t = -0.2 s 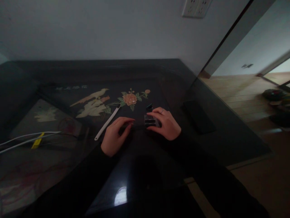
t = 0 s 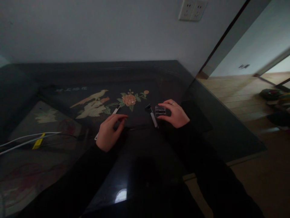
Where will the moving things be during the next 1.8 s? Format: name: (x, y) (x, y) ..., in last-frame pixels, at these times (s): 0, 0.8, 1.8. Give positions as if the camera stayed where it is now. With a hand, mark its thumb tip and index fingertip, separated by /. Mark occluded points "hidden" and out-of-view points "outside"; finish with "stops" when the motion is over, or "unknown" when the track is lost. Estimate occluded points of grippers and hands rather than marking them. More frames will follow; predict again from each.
long white-handled brush: (108, 122) (111, 118) (139, 119)
left hand: (124, 121)/(127, 117) (110, 122)/(107, 122) (140, 119)/(140, 115)
right hand: (157, 117)/(157, 106) (163, 119)/(160, 110) (160, 118)/(159, 109)

